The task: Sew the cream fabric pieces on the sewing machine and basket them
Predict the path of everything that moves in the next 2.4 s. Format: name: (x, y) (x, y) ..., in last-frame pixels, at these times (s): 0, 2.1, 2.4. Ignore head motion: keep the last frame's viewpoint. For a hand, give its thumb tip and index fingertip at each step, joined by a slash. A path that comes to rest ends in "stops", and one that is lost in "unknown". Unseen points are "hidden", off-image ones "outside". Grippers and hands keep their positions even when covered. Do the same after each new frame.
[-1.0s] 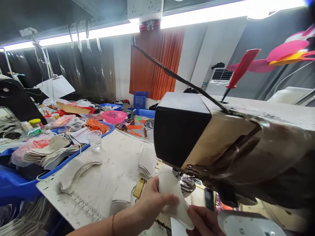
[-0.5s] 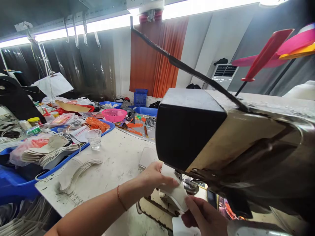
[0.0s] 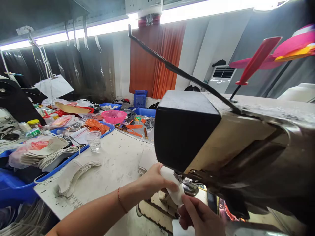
cream fabric piece: (173, 186) (147, 154) (146, 156)
left hand: (179, 188)/(175, 177) (149, 150)/(148, 144) (144, 159)/(139, 148)

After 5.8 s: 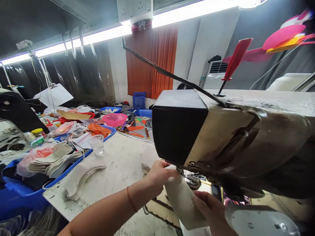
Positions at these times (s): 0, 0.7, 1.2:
cream fabric piece: (183, 200) (181, 195) (179, 186)
left hand: (181, 176)/(182, 170) (181, 175)/(184, 167) (183, 167)/(180, 156)

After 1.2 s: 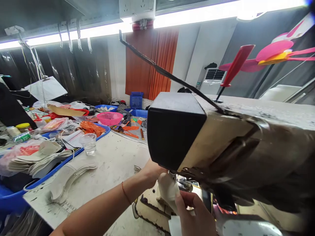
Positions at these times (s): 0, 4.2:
left hand: (175, 170)/(173, 159) (172, 180)/(172, 175)

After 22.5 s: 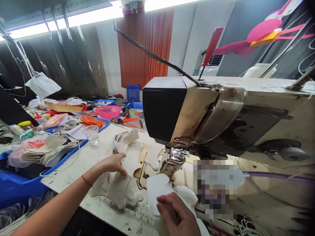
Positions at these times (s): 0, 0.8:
cream fabric piece: (120, 186) (127, 164)
left hand: (127, 175)/(126, 157) (124, 173)/(124, 165)

